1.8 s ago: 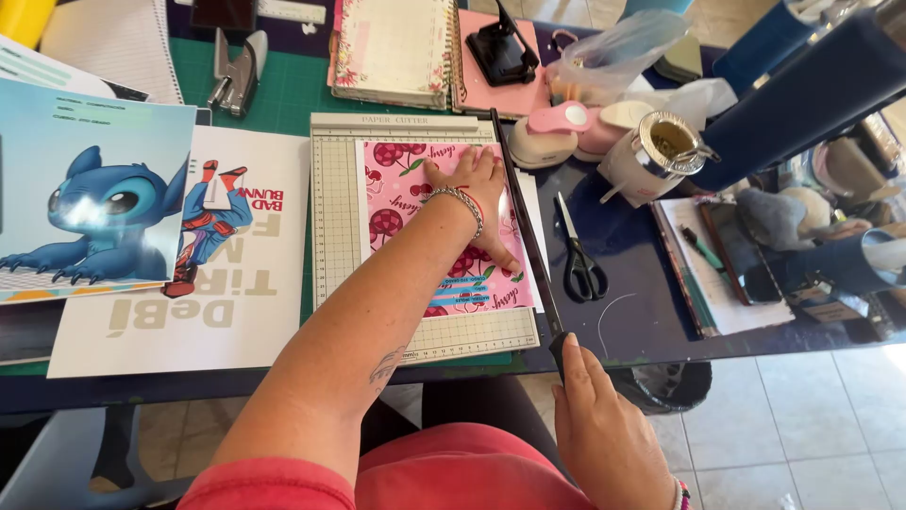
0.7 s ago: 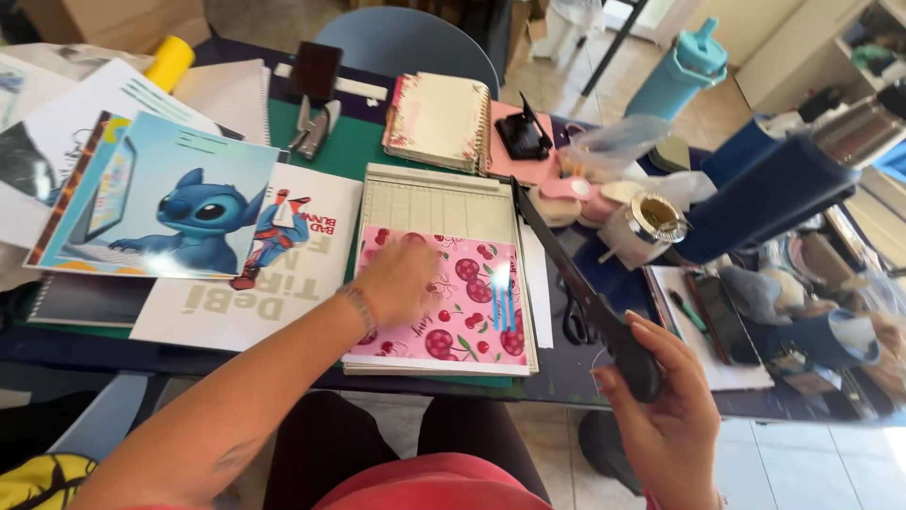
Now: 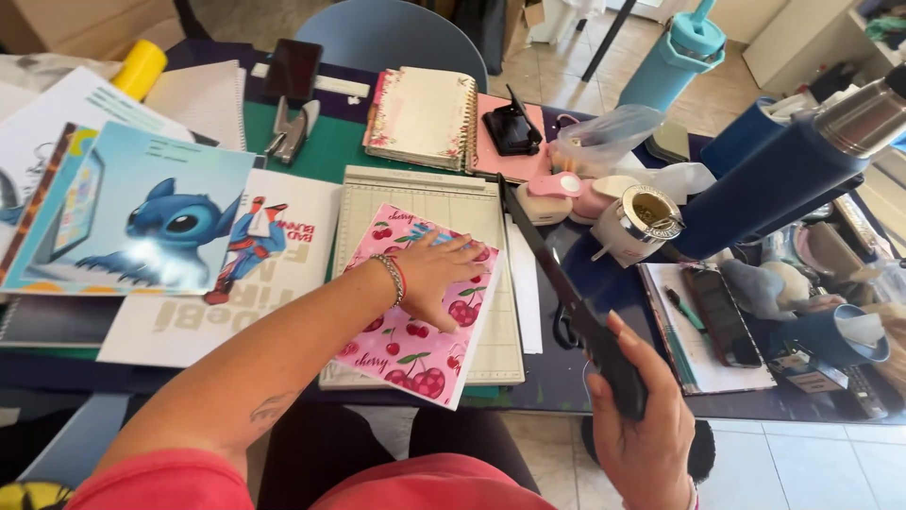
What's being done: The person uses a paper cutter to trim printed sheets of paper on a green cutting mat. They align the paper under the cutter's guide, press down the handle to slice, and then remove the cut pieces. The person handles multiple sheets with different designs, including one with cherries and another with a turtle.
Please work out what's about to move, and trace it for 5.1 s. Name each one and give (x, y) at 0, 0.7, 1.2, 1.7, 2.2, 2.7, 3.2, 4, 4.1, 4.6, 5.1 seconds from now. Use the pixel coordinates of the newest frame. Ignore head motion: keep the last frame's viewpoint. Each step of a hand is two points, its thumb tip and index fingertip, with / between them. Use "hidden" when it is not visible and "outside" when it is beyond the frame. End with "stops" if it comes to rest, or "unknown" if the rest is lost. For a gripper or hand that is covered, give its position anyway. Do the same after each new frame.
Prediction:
pink cherry-print sheet: (418, 302) (442, 266) (442, 265) (442, 262) (442, 262) (439, 260) (441, 262) (440, 262) (440, 263) (444, 268) (454, 262)
black paper cutter blade arm with handle: (578, 309) (571, 304) (566, 301) (567, 300) (567, 299) (567, 301) (566, 302) (566, 305) (565, 307) (547, 322) (539, 292)
left hand: (456, 334)/(486, 269) (506, 287)/(499, 218) (505, 286)/(497, 215) (506, 283)/(497, 212) (506, 283)/(497, 212) (503, 294)/(497, 211) (504, 296)/(496, 213) (503, 299)/(499, 213) (502, 300)/(499, 216) (500, 302)/(497, 214) (509, 308)/(502, 207)
right hand: (597, 376)/(628, 339) (604, 380)/(633, 355) (597, 381)/(631, 352) (595, 381)/(629, 351) (595, 382)/(629, 354) (594, 382)/(630, 357) (595, 384)/(629, 359) (592, 386)/(627, 362) (592, 386)/(624, 359) (566, 417)/(587, 397) (536, 401)/(569, 346)

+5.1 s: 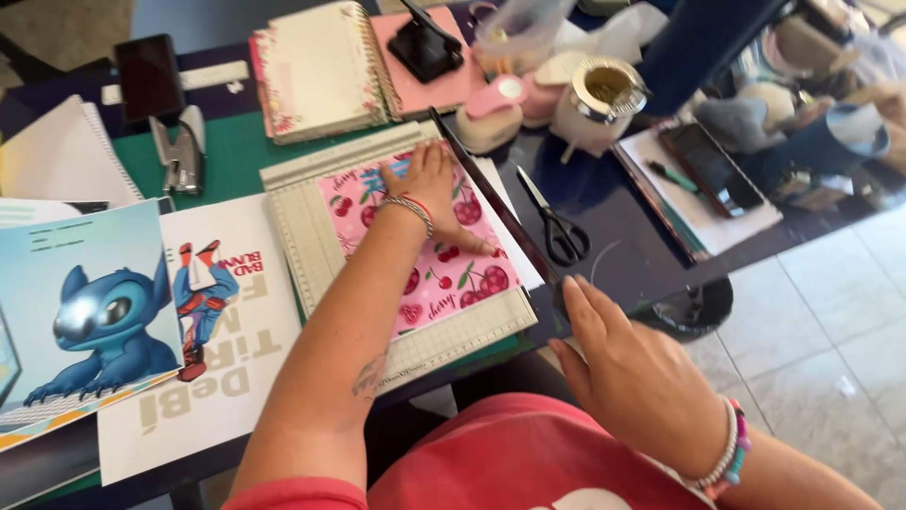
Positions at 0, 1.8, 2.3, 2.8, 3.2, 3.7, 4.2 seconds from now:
pink cherry-print sheet: (418, 235) (150, 345) (56, 365) stops
black paper cutter blade arm with handle: (518, 237) hidden hidden (504, 248) (511, 253) (507, 256) (512, 263)
white Bad Bunny print sheet: (201, 329) (201, 329) (201, 329) (173, 329) outside (358, 360) (338, 360)
left hand: (494, 256)/(446, 148) (120, 406)/(123, 368) (159, 390)/(141, 358) (179, 415)/(191, 378) outside (296, 468)/(303, 449) (212, 462)/(253, 426)

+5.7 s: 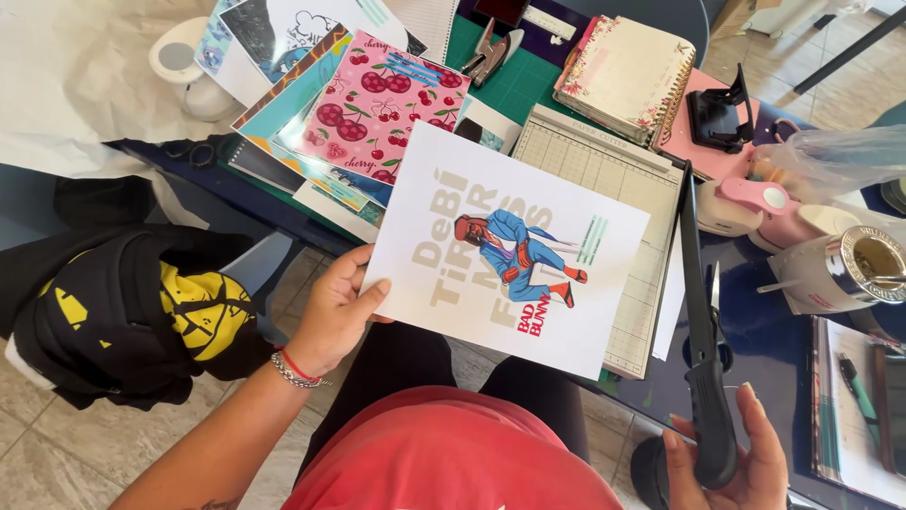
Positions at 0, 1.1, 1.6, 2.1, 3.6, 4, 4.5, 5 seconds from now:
black paper cutter blade arm with handle: (701, 333) (701, 337) (704, 334) hidden (717, 346) (732, 345) (733, 332) (721, 333)
white Bad Bunny print sheet: (504, 248) (252, 71) (330, 88) (386, 155) stops
teal turtle and flower print sheet: (474, 130) (474, 130) (474, 130) (474, 130) (528, 306) (520, 272) (526, 267) (566, 250)
left hand: (387, 285)/(385, 248) (211, 205)/(177, 176) (282, 176)/(262, 146) (412, 276)/(429, 226) (419, 330)/(451, 338) (393, 268)/(449, 274) (593, 341)/(631, 242) (640, 321)/(670, 225)

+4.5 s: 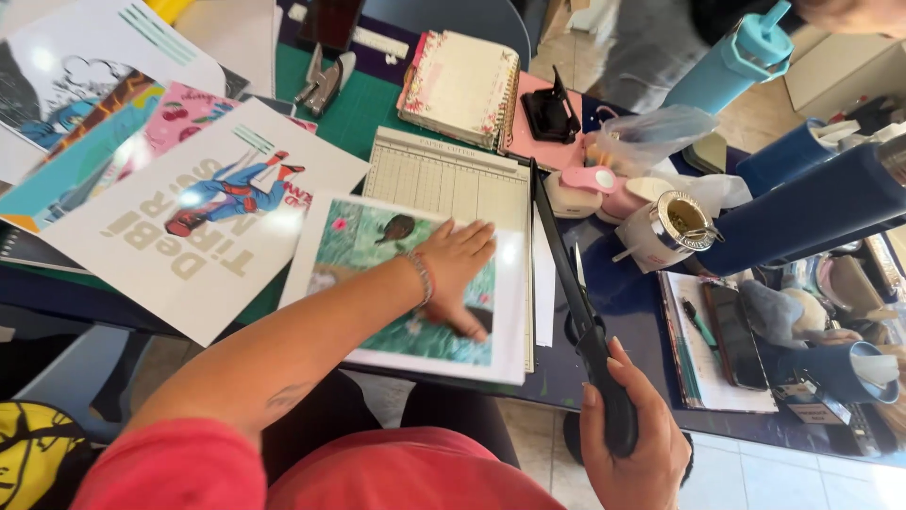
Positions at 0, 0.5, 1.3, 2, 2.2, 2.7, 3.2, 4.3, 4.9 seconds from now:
black paper cutter blade arm with handle: (582, 312) (574, 314) (567, 315) (565, 318) (564, 312) (562, 313) (558, 317) (540, 305) (567, 313)
teal turtle and flower print sheet: (406, 288) (444, 258) (445, 249) (444, 250) (443, 249) (444, 248) (442, 250) (444, 251) (429, 265)
left hand: (481, 346)/(496, 242) (519, 314)/(527, 218) (523, 306)/(529, 210) (524, 306)/(528, 209) (523, 307)/(529, 210) (521, 308)/(528, 211) (518, 311)/(527, 210) (518, 310)/(529, 210) (518, 295)/(504, 208)
right hand: (592, 391)/(616, 367) (587, 390)/(603, 369) (577, 398)/(595, 374) (572, 400)/(591, 376) (575, 395)/(590, 375) (572, 401)/(592, 379) (561, 408)/(580, 388) (531, 425)/(554, 380) (572, 416)/(583, 380)

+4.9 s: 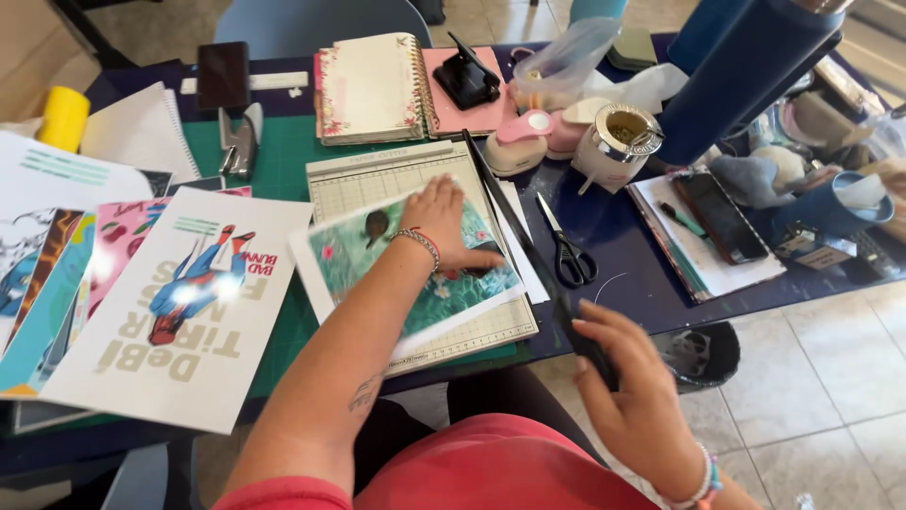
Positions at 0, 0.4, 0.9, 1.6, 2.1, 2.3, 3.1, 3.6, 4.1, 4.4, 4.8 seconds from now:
teal turtle and flower print sheet: (408, 272) (400, 314) (412, 297) (422, 252) (418, 246) stops
left hand: (501, 265)/(457, 188) (442, 325)/(437, 277) (481, 273)/(434, 223) (496, 231)/(480, 191) (495, 225)/(479, 185) (495, 225)/(479, 185) (505, 249)/(478, 185) (506, 250)/(477, 186) (506, 262)/(478, 186) (506, 267)/(479, 187) (505, 269)/(478, 189)
right hand: (582, 362)/(580, 325) (588, 343)/(606, 296) (587, 344)/(607, 296) (584, 343)/(590, 311) (581, 343)/(588, 312) (581, 342)/(587, 310) (582, 337)/(587, 305) (582, 339)/(588, 306) (580, 343)/(587, 311) (582, 349)/(588, 316) (584, 351)/(590, 317)

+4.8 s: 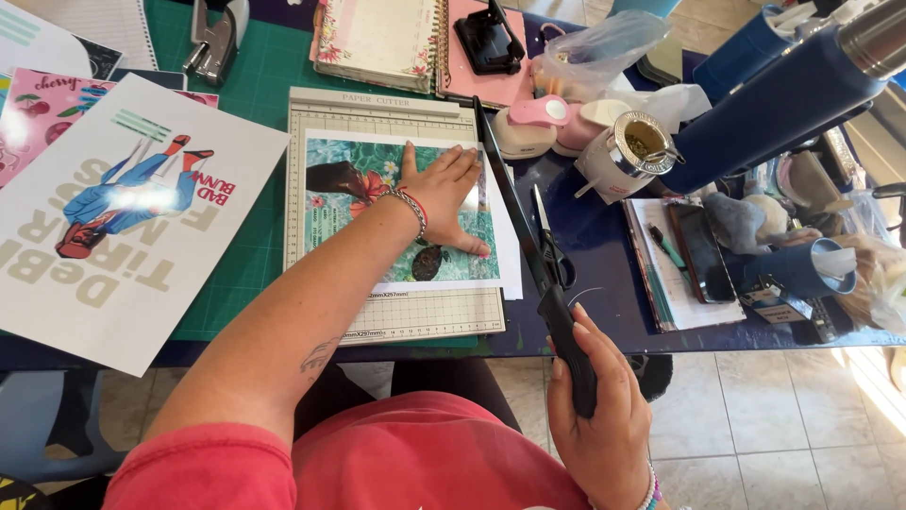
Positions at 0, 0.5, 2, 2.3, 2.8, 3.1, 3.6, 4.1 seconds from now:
black paper cutter blade arm with handle: (539, 269) (539, 270) (509, 260) (505, 263) (537, 285) (557, 280) (558, 262) (554, 257)
teal turtle and flower print sheet: (401, 211) (401, 215) (404, 218) (404, 220) (385, 239) (363, 265) (413, 230) (421, 219)
left hand: (492, 257)/(481, 163) (494, 256)/(481, 163) (494, 260)/(484, 163) (495, 258)/(485, 162) (485, 243)/(441, 170) (437, 256)/(444, 245) (481, 239)/(478, 173) (487, 229)/(487, 165)
right hand: (561, 364)/(578, 332) (560, 366)/(577, 333) (518, 382)/(536, 332) (508, 384)/(524, 337) (549, 384)/(558, 349) (566, 373)/(601, 337) (578, 357)/(611, 322) (580, 346)/(608, 322)

